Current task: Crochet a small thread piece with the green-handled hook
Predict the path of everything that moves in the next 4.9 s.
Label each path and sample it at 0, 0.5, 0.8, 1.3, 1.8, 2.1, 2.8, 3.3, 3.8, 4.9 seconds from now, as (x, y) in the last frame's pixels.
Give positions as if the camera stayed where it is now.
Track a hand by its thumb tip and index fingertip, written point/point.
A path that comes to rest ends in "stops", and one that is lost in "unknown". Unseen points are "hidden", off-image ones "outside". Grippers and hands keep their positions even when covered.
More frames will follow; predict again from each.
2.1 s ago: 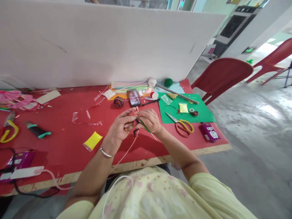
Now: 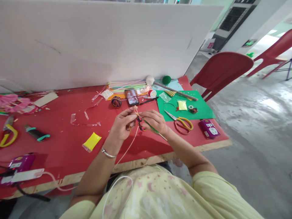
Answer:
green-handled crochet hook: (152, 128) (149, 128) (145, 126) (143, 125) (152, 126) (157, 126) (163, 114) (162, 115) (157, 117) (153, 115)
multicolored crocheted thread chain: (140, 123) (139, 126) (137, 123) (136, 125) (132, 125) (134, 124) (138, 132) (140, 134) (141, 130) (139, 122)
left hand: (137, 116)/(136, 109) (138, 115)/(135, 107) (138, 113)/(134, 104) (135, 112)/(131, 104) (132, 116)/(133, 108) (134, 117)/(135, 110) (140, 125)/(143, 120) (141, 126)/(144, 119) (143, 124)/(145, 116) (141, 116)/(140, 110)
right hand: (141, 126)/(140, 121) (139, 126)/(139, 119) (137, 121)/(137, 117) (134, 122)/(135, 116) (140, 127)/(138, 120) (143, 126)/(141, 122) (150, 121)/(149, 126) (150, 120)/(149, 126) (151, 114)/(147, 124) (151, 106)/(148, 117)

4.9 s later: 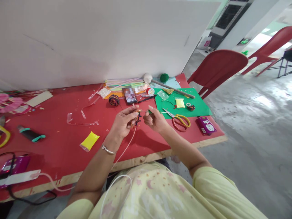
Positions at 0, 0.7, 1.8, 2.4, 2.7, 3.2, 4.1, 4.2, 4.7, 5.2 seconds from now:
green-handled crochet hook: (151, 113) (153, 113) (155, 120) (153, 123) (153, 124) (155, 123) (158, 118) stops
multicolored crocheted thread chain: (137, 120) (138, 122) (136, 126) (136, 124) (135, 124) (135, 124) (138, 123) (138, 120) stops
right hand: (149, 104)/(147, 115) (150, 106)/(147, 116) (145, 119)/(143, 120) (143, 123)/(142, 119) (142, 125)/(142, 120) (144, 123)/(142, 121) (149, 112)/(143, 119) (149, 111)/(144, 118) stops

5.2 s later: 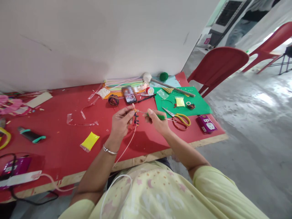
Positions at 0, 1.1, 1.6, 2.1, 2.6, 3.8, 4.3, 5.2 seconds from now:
green-handled crochet hook: (157, 116) (156, 117) (155, 117) (153, 119) (151, 118) stops
right hand: (148, 110)/(143, 116) (147, 110)/(142, 117) (148, 110)/(142, 115) (143, 111)/(138, 117) (142, 111)/(138, 117) (142, 111)/(137, 117) (143, 111)/(139, 118) (141, 113)/(137, 115)

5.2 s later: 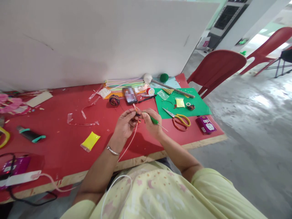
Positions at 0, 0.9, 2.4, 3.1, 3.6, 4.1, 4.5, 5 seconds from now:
green-handled crochet hook: (152, 119) (153, 117) (148, 116) (150, 117) (160, 116) (168, 117) (159, 121) (160, 120)
multicolored crocheted thread chain: (139, 117) (136, 117) (135, 124) (135, 125) (141, 128) (149, 126) (145, 129) (145, 126)
left hand: (136, 113)/(134, 111) (133, 111)/(130, 106) unknown
right hand: (143, 113)/(139, 115) (145, 109)/(140, 117) (143, 110)/(137, 118) (145, 110)/(139, 117) (153, 108)/(148, 117) (161, 109)/(157, 117) (154, 113)/(149, 122) (154, 112)/(148, 120)

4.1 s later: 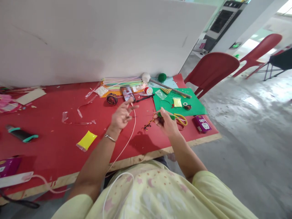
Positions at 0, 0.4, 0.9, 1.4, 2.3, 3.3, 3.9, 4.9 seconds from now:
green-handled crochet hook: (167, 116) (158, 120) (159, 119) (154, 121) (144, 122) (152, 121) (137, 112) (132, 107)
multicolored crocheted thread chain: (148, 125) (144, 128) (144, 125) (143, 122) (132, 120) (134, 129) (129, 126) (125, 119)
left hand: (129, 114)/(132, 100) (116, 105)/(126, 102) (141, 116)/(141, 104) (143, 117)/(133, 99) (132, 115)/(130, 101) (132, 122)/(137, 111) (125, 112)/(125, 112) (122, 109)/(122, 110)
right hand: (161, 108)/(156, 116) (153, 112)/(148, 121) (154, 111)/(147, 118) (150, 117)/(143, 119) (141, 122)/(134, 121) (144, 120)/(139, 127) (131, 117)/(129, 115) (125, 109)/(127, 111)

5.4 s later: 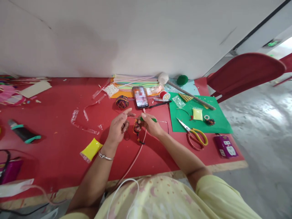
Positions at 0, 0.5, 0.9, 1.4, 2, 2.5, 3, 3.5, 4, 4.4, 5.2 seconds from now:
green-handled crochet hook: (149, 120) (149, 121) (148, 121) (148, 122) (147, 123) (148, 123) (134, 119) (129, 115) (124, 112) (122, 111) (118, 112)
multicolored crocheted thread chain: (137, 132) (138, 133) (139, 134) (138, 133) (138, 133) (138, 134) (138, 127) (138, 118) stops
left hand: (128, 116)/(131, 109) (136, 123)/(128, 106) (136, 125)/(130, 108) (133, 123)/(128, 107) (135, 124)/(129, 108) (136, 123)/(128, 107) (123, 117)/(111, 99) (121, 117)/(115, 104) (119, 115)/(115, 108) (118, 114)/(114, 109) (115, 114)/(112, 109)
right hand: (142, 114)/(139, 122) (144, 115)/(139, 123) (143, 116)/(139, 123) (143, 117)/(139, 125) (142, 118)/(138, 126) (141, 117)/(139, 125) (136, 126)/(137, 128) (154, 120)/(151, 118) (164, 119)/(159, 118) (165, 118)/(161, 115) (167, 121)/(163, 121)

